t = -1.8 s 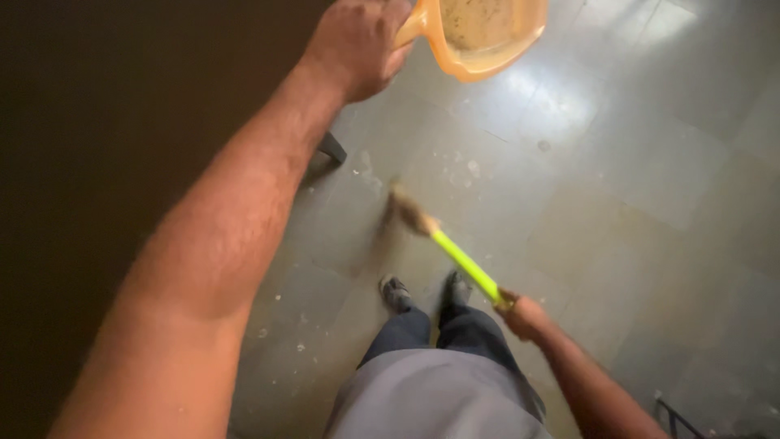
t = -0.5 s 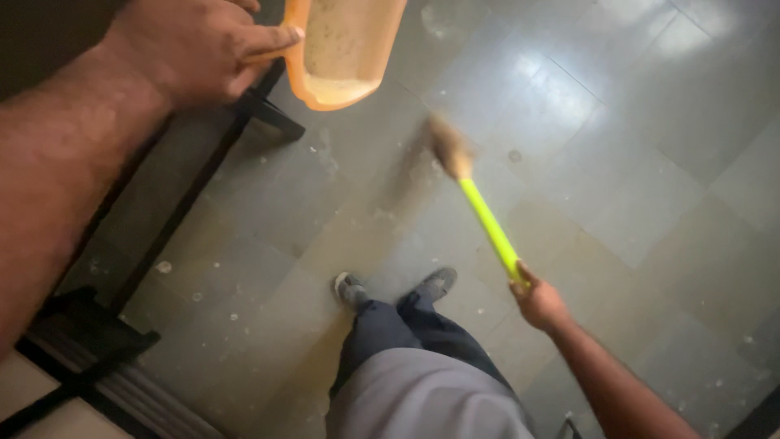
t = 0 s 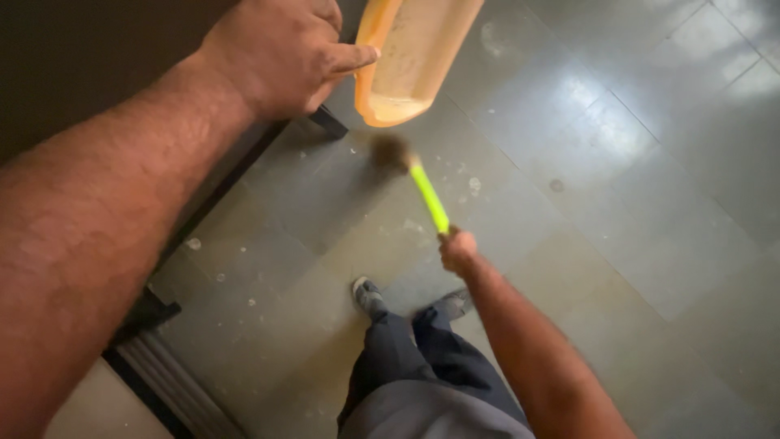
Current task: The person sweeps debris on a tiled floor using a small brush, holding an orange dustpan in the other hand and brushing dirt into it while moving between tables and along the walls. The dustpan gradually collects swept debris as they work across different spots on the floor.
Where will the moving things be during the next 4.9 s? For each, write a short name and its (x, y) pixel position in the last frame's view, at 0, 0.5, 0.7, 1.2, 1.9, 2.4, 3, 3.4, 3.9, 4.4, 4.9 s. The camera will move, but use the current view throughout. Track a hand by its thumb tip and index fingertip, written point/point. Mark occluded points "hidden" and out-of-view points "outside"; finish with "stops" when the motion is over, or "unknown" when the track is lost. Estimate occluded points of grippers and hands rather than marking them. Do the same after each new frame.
orange plastic dustpan: (409, 49) (419, 24) (418, 33) (417, 42) (408, 58) (406, 56) (405, 42) (410, 36) (422, 31) (427, 34) outside
small broom with green handle: (422, 183) (410, 225) (482, 209) (438, 270) (463, 285) (605, 234) (561, 214) (577, 283) (545, 199) (533, 206) (456, 228)
left hand: (339, 75)/(363, 58) (342, 64)/(366, 52) (336, 67)/(365, 49) (340, 70)/(358, 52) (330, 80)/(356, 55) (321, 79)/(346, 58) (317, 74)/(348, 44) (322, 75)/(351, 45) (329, 91)/(335, 46) (332, 108)/(330, 60) outside
right hand: (433, 227)/(434, 221) (453, 270)/(454, 265) (503, 249)/(487, 256) (486, 326)/(491, 310) (513, 354)/(518, 338) (576, 327)/(600, 318) (539, 267)/(543, 267) (527, 316)/(534, 319) (530, 285)/(546, 273) (536, 277)/(553, 262) (497, 273)/(498, 253)

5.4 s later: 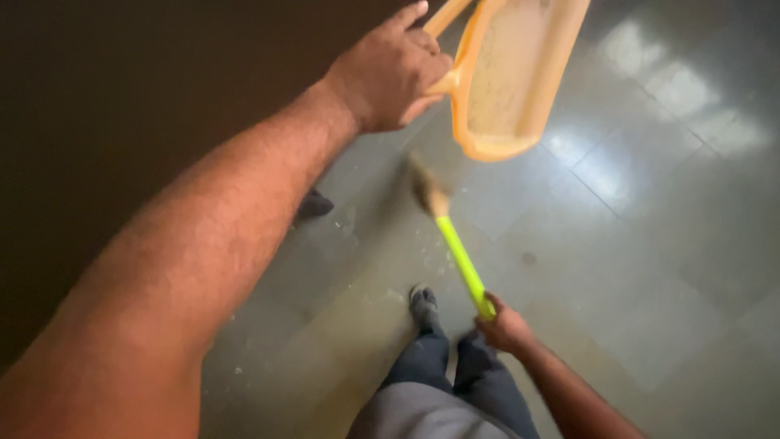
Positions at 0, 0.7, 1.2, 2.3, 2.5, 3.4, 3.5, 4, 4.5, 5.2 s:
orange plastic dustpan: (513, 71) (497, 67) (497, 61) (511, 67) (509, 67) (490, 91) (486, 96) (497, 86) stops
small broom with green handle: (452, 240) (519, 166) (519, 221) (566, 256) (562, 305) (563, 286) (580, 254) (571, 328) (546, 234) (562, 220)
left hand: (435, 102)/(433, 73) (422, 106)/(431, 77) (426, 99)/(433, 69) (442, 95)/(447, 71) (439, 95)/(443, 71) (428, 111)/(427, 92) (426, 115)/(426, 95) (425, 117)/(434, 88) (422, 116)/(434, 82) (431, 111)/(433, 89)
right hand: (472, 315)/(482, 287) (517, 193)/(505, 203) (531, 273)/(536, 266) (603, 335)/(607, 317) (608, 357)/(609, 345) (554, 317)/(554, 326) (565, 286)/(566, 293) (552, 349)/(553, 357) (556, 320)/(569, 300) (575, 297)/(580, 289)

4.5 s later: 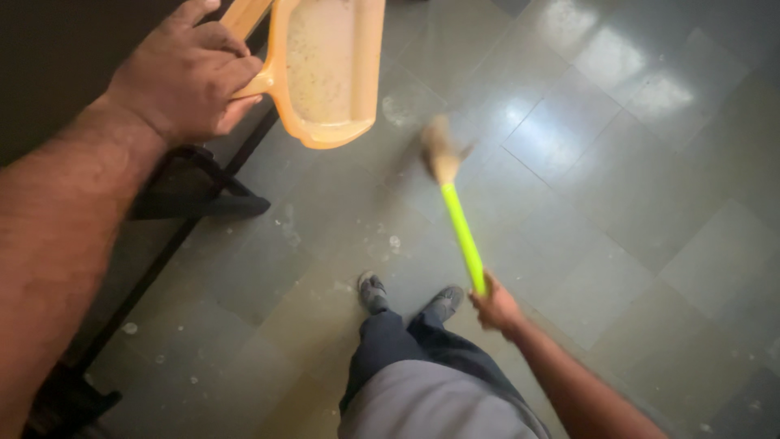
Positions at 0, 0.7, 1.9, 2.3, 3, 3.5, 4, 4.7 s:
orange plastic dustpan: (325, 63) (325, 61) (311, 62) (313, 69) (319, 54) (340, 48) (476, 94) (582, 52)
small broom with green handle: (455, 210) (468, 194) (397, 191) (413, 128) (483, 50) (517, 162) (557, 173) (723, 176)
left hand: (255, 105)/(255, 68) (261, 99)/(252, 75) (246, 99)/(256, 73) (243, 103)/(264, 86) (239, 104)/(265, 81) (275, 114)/(280, 74) (452, 149)/(433, 133) (559, 105)/(535, 97)
right hand: (466, 293)/(481, 272) (482, 269)/(490, 260) (433, 232)/(443, 213) (424, 196)/(434, 181) (470, 110)/(484, 105) (530, 205)/(531, 207) (601, 216)/(602, 207) (685, 247)/(698, 245)

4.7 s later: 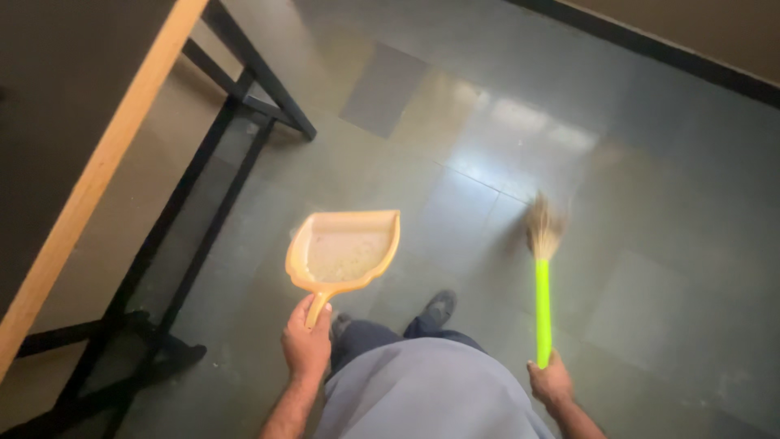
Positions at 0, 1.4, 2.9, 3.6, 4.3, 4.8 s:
orange plastic dustpan: (342, 252) (462, 92) (615, 1) (622, 20) outside outside
small broom with green handle: (542, 278) (618, 161) (689, 50) (671, 21) (697, 30) (749, 0)
left hand: (326, 305)/(314, 296) (436, 131)/(422, 125) (607, 42)/(584, 43) (627, 43)/(619, 61) (713, 15)/(705, 33) (734, 14)/(722, 35)
right hand: (525, 352)/(540, 344) (604, 231)/(613, 231) (725, 94)/(719, 101) (731, 41)/(725, 50) (743, 42)/(760, 50) outside

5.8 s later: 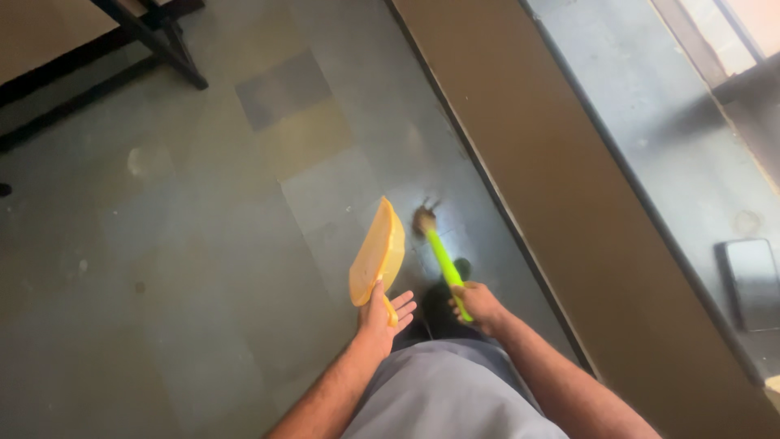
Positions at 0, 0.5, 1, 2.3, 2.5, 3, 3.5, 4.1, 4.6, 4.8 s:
orange plastic dustpan: (377, 255) (403, 250) (415, 300) (356, 342) (338, 340) (297, 315) (315, 342) (321, 239) (324, 226) (304, 201)
small broom with green handle: (441, 256) (451, 236) (495, 268) (440, 293) (428, 239) (387, 266) (384, 171) (369, 151) (389, 109) (412, 133)
left hand: (378, 281)/(385, 285) (409, 280)/(414, 281) (425, 326)/(429, 328) (376, 367)/(386, 359) (360, 365)/(370, 357) (321, 336)/(335, 328) (347, 341)/(357, 334) (365, 242)/(377, 250) (369, 222)/(381, 230) (354, 203)/(366, 214)
right hand: (453, 287)/(450, 293) (482, 295)/(481, 286) (511, 288)/(516, 300) (487, 285)/(490, 292) (469, 248)/(471, 254) (433, 256)/(438, 254) (417, 181)/(417, 181) (397, 146)/(400, 150) (431, 114)/(431, 114) (441, 121)/(446, 126)

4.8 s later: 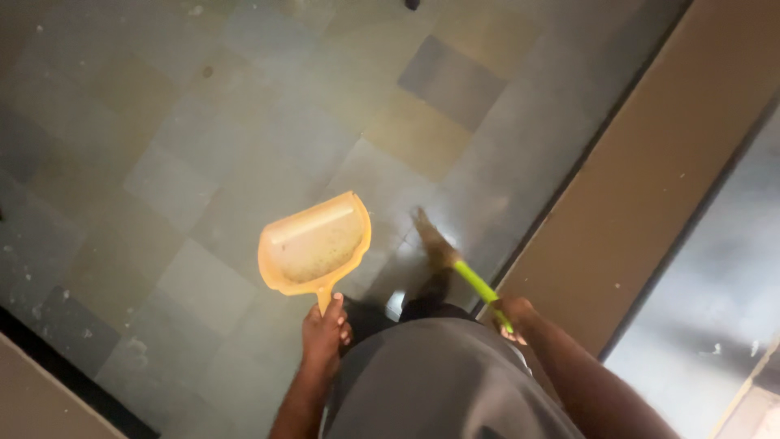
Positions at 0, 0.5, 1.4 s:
orange plastic dustpan: (316, 245) (323, 229) (345, 103)
small broom with green handle: (466, 272) (544, 241) (446, 235)
left hand: (337, 295)/(334, 312) (338, 279)/(332, 293) (339, 151)/(329, 163)
right hand: (490, 300)/(490, 302) (509, 288)/(507, 297) (457, 284)/(471, 278)

